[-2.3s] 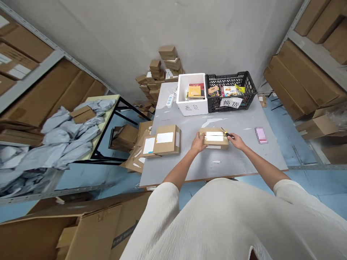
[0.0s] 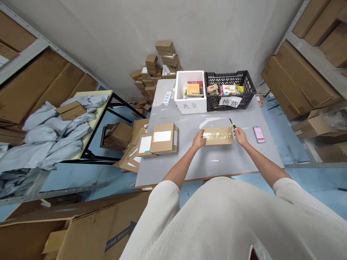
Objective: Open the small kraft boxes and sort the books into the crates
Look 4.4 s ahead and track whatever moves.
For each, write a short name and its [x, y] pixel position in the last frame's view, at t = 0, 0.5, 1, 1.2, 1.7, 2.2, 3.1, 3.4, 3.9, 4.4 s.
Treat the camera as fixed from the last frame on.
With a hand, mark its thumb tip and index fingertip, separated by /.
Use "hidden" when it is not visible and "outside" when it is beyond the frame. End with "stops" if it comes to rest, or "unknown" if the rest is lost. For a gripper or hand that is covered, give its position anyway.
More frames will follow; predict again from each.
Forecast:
black and yellow utility knife: [233, 126] [215, 134] [212, 133] [211, 133] [211, 133] [213, 134] [238, 131] stops
left hand: [205, 138]/[204, 130] [206, 136]/[204, 128] [207, 136]/[205, 128] [206, 136]/[205, 128] [206, 136]/[205, 128] [205, 137]/[206, 126] [205, 137]/[208, 129] [212, 138]/[215, 133] [220, 142]/[222, 135] [221, 143]/[222, 135]
right hand: [235, 128]/[233, 130] [218, 135]/[216, 134] [214, 134]/[214, 134] [214, 134]/[213, 134] [214, 134]/[214, 134] [217, 135]/[217, 134] [240, 133]/[239, 134] stops

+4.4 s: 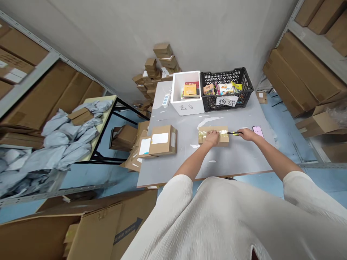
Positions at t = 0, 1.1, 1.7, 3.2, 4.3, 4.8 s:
black and yellow utility knife: [236, 133] [236, 136] [238, 142] [236, 139] [237, 131] [219, 130]
left hand: [217, 144]/[219, 136] [217, 145]/[219, 136] [217, 146]/[220, 137] [218, 135]/[222, 129] [219, 138]/[220, 131] [210, 144]/[210, 137]
right hand: [239, 134]/[236, 135] [234, 137]/[237, 140] [232, 141]/[237, 143] [237, 141]/[234, 137] [237, 134]/[236, 130] [220, 133]/[219, 131]

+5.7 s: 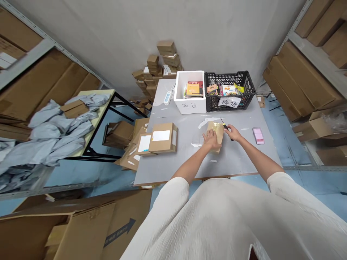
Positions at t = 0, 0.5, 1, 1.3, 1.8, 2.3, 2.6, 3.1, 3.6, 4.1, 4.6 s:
black and yellow utility knife: [227, 129] [228, 136] [230, 134] [232, 135] [234, 139] [235, 140] [233, 137] [230, 139] stops
left hand: [221, 147]/[216, 131] [216, 144]/[217, 134] [216, 145]/[217, 136] [216, 145]/[218, 136] [216, 145]/[217, 136] [218, 141]/[217, 131] [215, 135]/[218, 127] stops
right hand: [224, 130]/[225, 129] [223, 134]/[226, 135] [231, 135]/[231, 137] [233, 136]/[232, 137] [231, 139]/[235, 141] [232, 139]/[234, 141] [234, 138]/[232, 138] [232, 142]/[229, 138] stops

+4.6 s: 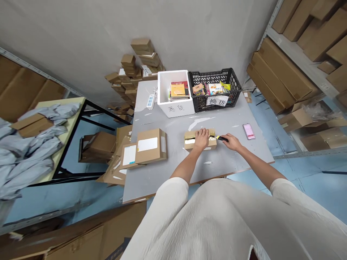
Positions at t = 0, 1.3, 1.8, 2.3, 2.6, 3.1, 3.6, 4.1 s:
black and yellow utility knife: [221, 138] [227, 133] [229, 137] [227, 134] [228, 144] stops
left hand: [209, 136]/[209, 129] [203, 141]/[202, 133] [197, 148]/[194, 140] [198, 148]/[194, 140] [195, 145]/[190, 137] [195, 145]/[187, 134] [195, 147]/[190, 136] [190, 145]/[191, 146]
right hand: [223, 141]/[220, 137] [228, 138]/[227, 133] [227, 142]/[229, 139] [222, 137]/[222, 135] [216, 139]/[214, 131] [217, 136]/[217, 130] [213, 131]/[212, 127] [212, 131]/[211, 128]

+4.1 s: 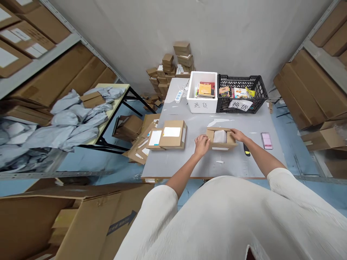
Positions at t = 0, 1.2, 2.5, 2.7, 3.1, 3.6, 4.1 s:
small taped kraft box: [221, 139] [222, 139] [222, 140] [221, 140] [221, 137] [217, 129] [216, 128]
translucent white wrapping sheet: [220, 136] [220, 136] [216, 138] [215, 139] [229, 113] [244, 132] [230, 150]
small orange book: hidden hidden hidden hidden [229, 121] [244, 133] [235, 149]
left hand: [208, 140]/[209, 142] [209, 151]/[212, 140] [212, 149]/[212, 130] [211, 149]/[212, 130] [211, 146]/[209, 128] [214, 140]/[206, 125] [214, 140]/[206, 125]
right hand: [230, 132]/[229, 130] [240, 137]/[239, 127] [222, 137]/[220, 135] [221, 136]/[219, 137] [242, 114]/[239, 113] [249, 136]/[247, 134] [239, 161]/[234, 159]

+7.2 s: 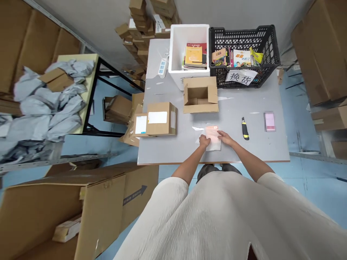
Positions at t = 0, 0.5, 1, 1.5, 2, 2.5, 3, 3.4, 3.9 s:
translucent white wrapping sheet: [211, 139] [216, 135] [211, 136] [206, 137] [207, 138] [208, 136] [206, 136] [208, 141] [203, 119]
small orange book: [213, 134] [220, 130] [221, 131] [217, 131] [217, 131] [222, 128] [221, 129] [221, 131] [217, 135]
right hand: [217, 137]/[215, 132] [227, 129]/[227, 129] [224, 137]/[221, 135] [220, 136]/[224, 134] [219, 134]/[222, 136] [228, 130]/[228, 131] [222, 133]/[221, 130] [208, 134]/[210, 134] [209, 118]/[210, 112]

